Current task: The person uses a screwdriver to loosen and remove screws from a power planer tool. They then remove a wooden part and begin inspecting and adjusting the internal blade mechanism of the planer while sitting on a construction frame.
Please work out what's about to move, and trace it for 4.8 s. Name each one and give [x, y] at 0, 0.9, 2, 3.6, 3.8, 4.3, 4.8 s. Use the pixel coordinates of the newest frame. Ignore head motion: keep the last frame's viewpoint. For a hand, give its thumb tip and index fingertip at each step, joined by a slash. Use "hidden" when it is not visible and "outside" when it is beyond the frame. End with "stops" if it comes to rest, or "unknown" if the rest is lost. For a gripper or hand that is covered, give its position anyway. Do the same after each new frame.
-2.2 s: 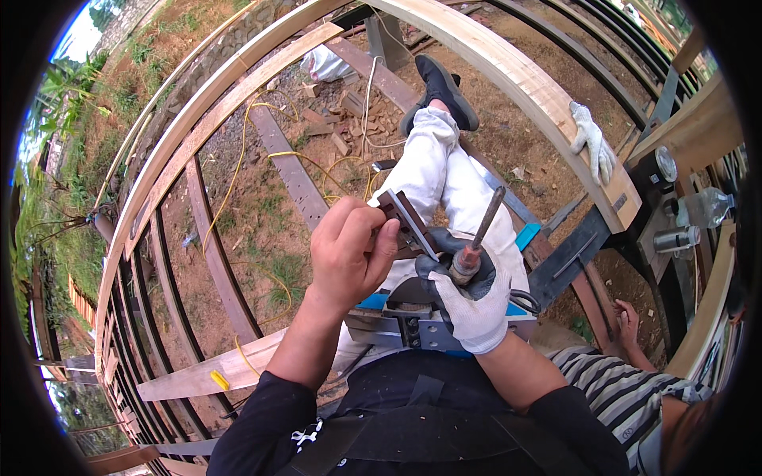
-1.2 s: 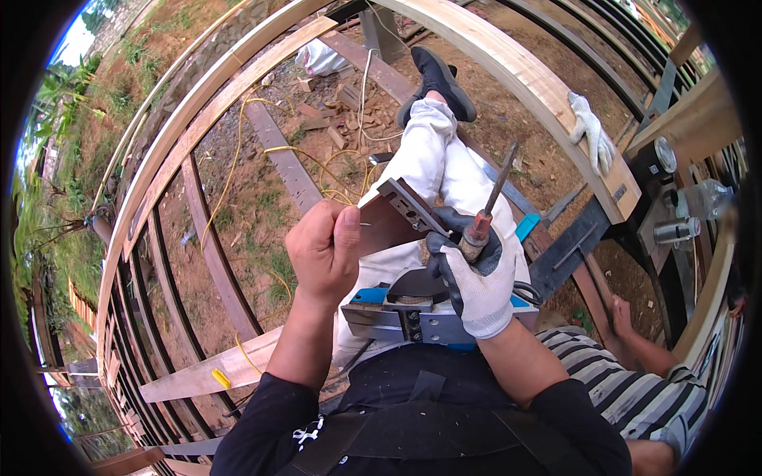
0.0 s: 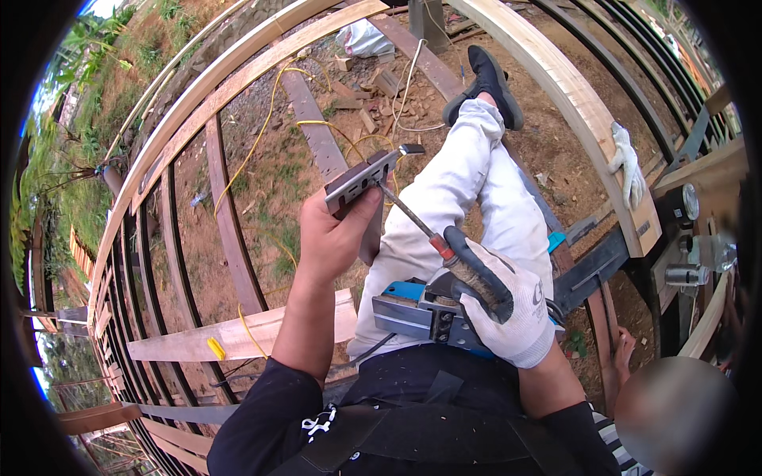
screwdriver with worn handle and red collar: [442, 248] [466, 270] [473, 265] [434, 273] [477, 268] [475, 274] [454, 275]
slotted metal planer blade: [361, 182] [343, 199] [375, 208] [327, 185] [337, 189] [343, 189] [345, 190]
tapered reddish-brown wooden piece: [371, 232] [372, 239] [379, 221] [355, 237] [365, 238] stops
left hand: [372, 193]/[376, 168] [358, 206]/[364, 187] [381, 216]/[383, 196] [332, 191]/[346, 184] [338, 193]/[353, 185] [342, 194]/[359, 189] [346, 194]/[361, 188]
right hand: [467, 296]/[461, 241] [490, 296]/[463, 263] [514, 334]/[513, 275] [451, 332]/[453, 273] [505, 303]/[485, 257] [480, 322]/[475, 261] [475, 320]/[460, 272]

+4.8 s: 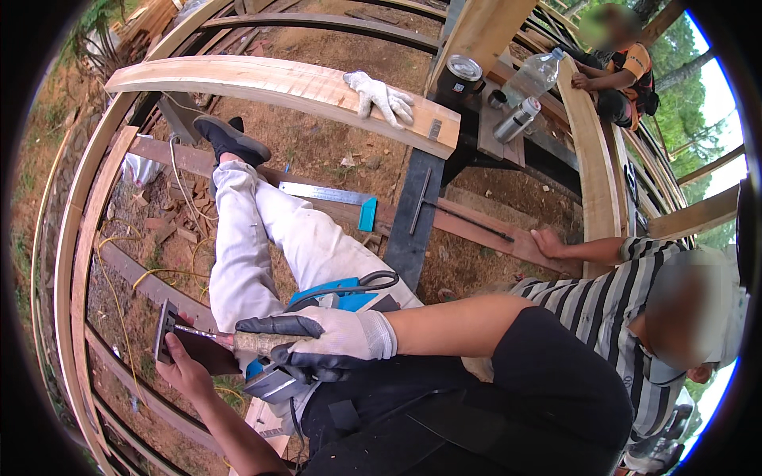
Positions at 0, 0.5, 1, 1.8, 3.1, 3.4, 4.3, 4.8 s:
screwdriver with worn handle and red collar: [242, 342] [241, 326] [241, 345] [245, 335] [244, 323] [236, 328] [241, 320] [237, 345]
slotted metal planer blade: [166, 332] [177, 323] [184, 331] [180, 336] [178, 335] [173, 337] [167, 337] [171, 352]
tapered reddish-brown wooden piece: [207, 352] [206, 347] [205, 370] [209, 353] [178, 342] [171, 341] [164, 341] [172, 363]
left hand: [166, 335]/[175, 320] [183, 324]/[181, 313] [189, 333]/[183, 316] [184, 340]/[176, 322] [183, 334]/[167, 318] [177, 337]/[162, 322] [173, 339]/[159, 324] [175, 349]/[163, 332]
right hand: [286, 359]/[249, 333] [302, 345]/[256, 328] [291, 346]/[252, 319] [307, 360]/[258, 328] [311, 346]/[271, 323] [256, 332]/[254, 301] [297, 351]/[269, 297] [293, 353]/[261, 327]

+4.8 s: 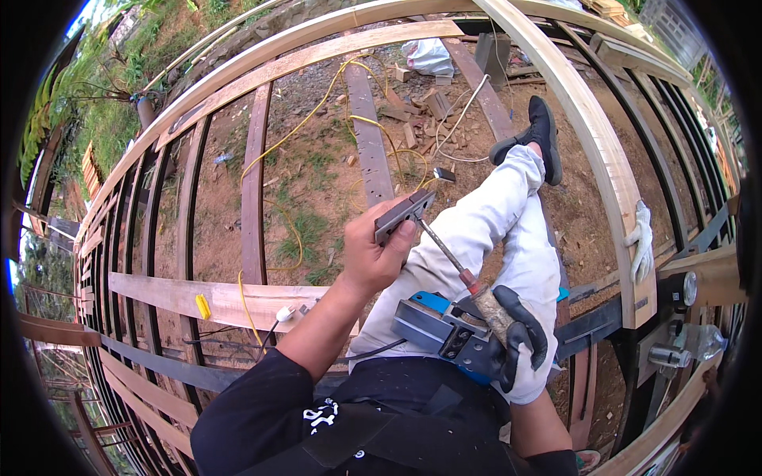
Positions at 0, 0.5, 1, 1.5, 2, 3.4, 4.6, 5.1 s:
screwdriver with worn handle and red collar: [474, 288] [483, 280] [528, 287] [557, 291] [536, 290] [481, 277] [500, 273] [493, 274]
slotted metal planer blade: [405, 215] [394, 206] [389, 204] [381, 201] [375, 194] [390, 197] [393, 194] [383, 193]
tapered reddish-brown wooden piece: [391, 220] [404, 247] [404, 245] [401, 245] stops
left hand: [415, 221]/[417, 196] [400, 214]/[408, 196] [390, 210]/[399, 194] [384, 204]/[394, 191] [378, 202]/[390, 188] [390, 204]/[402, 188] [397, 200]/[408, 188] [387, 197]/[398, 188]
right hand: [512, 344]/[507, 302] [529, 329]/[506, 285] [511, 340]/[509, 288] [505, 335]/[514, 283] [481, 340]/[503, 281] [479, 335]/[499, 289] [504, 330]/[525, 281] [489, 334]/[515, 282]

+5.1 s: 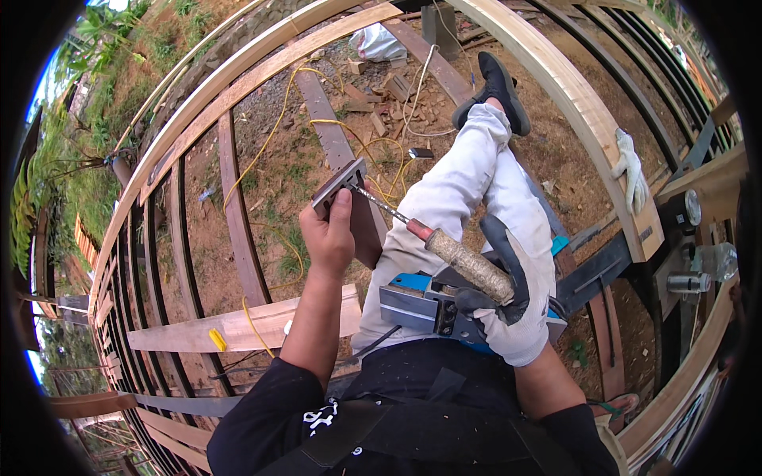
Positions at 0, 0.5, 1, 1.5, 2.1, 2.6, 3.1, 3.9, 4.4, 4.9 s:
screwdriver with worn handle and red collar: [436, 240] [446, 245] [442, 242] [485, 219] [639, 187] [639, 173] [642, 187] stops
slotted metal planer blade: [339, 187] [328, 187] [321, 184] [334, 174] [345, 165] [367, 156] [494, 138] [506, 147] [504, 155] [499, 168]
tapered reddish-brown wooden piece: [367, 230] [360, 229] [357, 231] [364, 224] [366, 215] [381, 206] [441, 190] [490, 182] [499, 160] [491, 182]
left hand: [342, 190]/[354, 178] [330, 191]/[344, 179] [324, 187]/[336, 174] [342, 174]/[350, 172] [351, 166]/[354, 165] [381, 154]/[379, 150] [497, 140]/[496, 125] [509, 155]/[501, 149] [504, 161]/[495, 155] [489, 176]/[491, 166]
right hand: [471, 304]/[485, 243] [462, 304]/[478, 239] [463, 296]/[466, 250] [508, 286]/[517, 228] [633, 199]/[644, 189] [632, 188]/[644, 179] [490, 187]/[479, 169] [497, 184]/[494, 171] [503, 183]/[494, 172] [508, 188]/[499, 177]

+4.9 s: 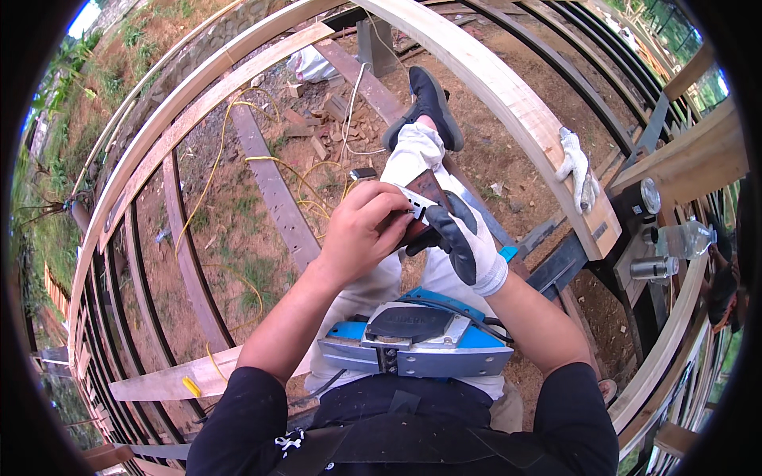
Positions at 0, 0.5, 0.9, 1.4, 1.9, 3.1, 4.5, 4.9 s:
slotted metal planer blade: [417, 206] [414, 209] [413, 211] [403, 219] [295, 210] [351, 225] [486, 294] [482, 289]
tapered reddish-brown wooden piece: [411, 220] [421, 212] [395, 240] [377, 249] [461, 179] [570, 245] stops
left hand: [405, 217]/[405, 208] [410, 218]/[402, 210] [406, 213]/[388, 212] [381, 224]/[384, 209] [261, 205]/[262, 195] [319, 213]/[319, 205] [341, 315]/[349, 283] [332, 330]/[338, 305]
right hand: [428, 226]/[420, 212] [430, 213]/[424, 205] [428, 213]/[423, 194] [433, 221]/[422, 200] [549, 207]/[534, 196] [570, 308]/[584, 298] [514, 316]/[508, 296] [504, 305]/[496, 295]

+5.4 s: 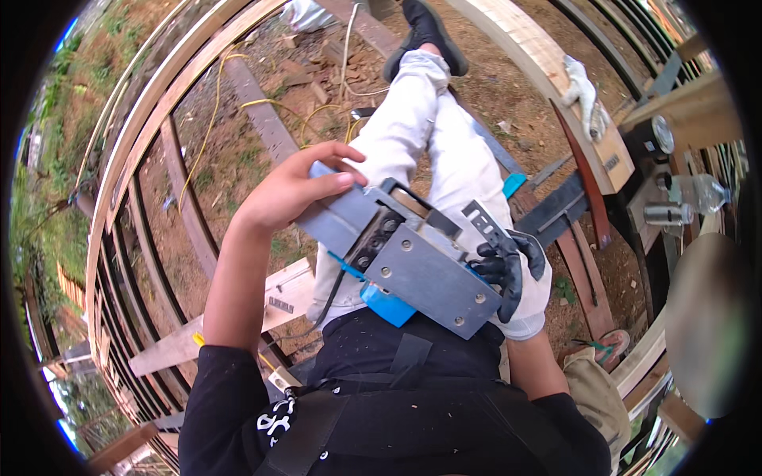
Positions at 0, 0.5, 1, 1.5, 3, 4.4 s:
slotted metal planer blade: [486, 226] [487, 187] [415, 185] [398, 190] [361, 178] [378, 185]
blue and silver power planer: [399, 252] [408, 246] [383, 250] stops
left hand: [349, 183]/[359, 164] [362, 160]/[372, 152] [348, 264]/[339, 240] [361, 263]/[360, 238] [341, 260]/[344, 246] [345, 276]/[349, 253]
right hand: [507, 246]/[499, 236] [519, 200]/[505, 187] [451, 197]/[440, 185] [436, 186]/[421, 181] [396, 165]/[381, 165] [411, 168]/[394, 168]

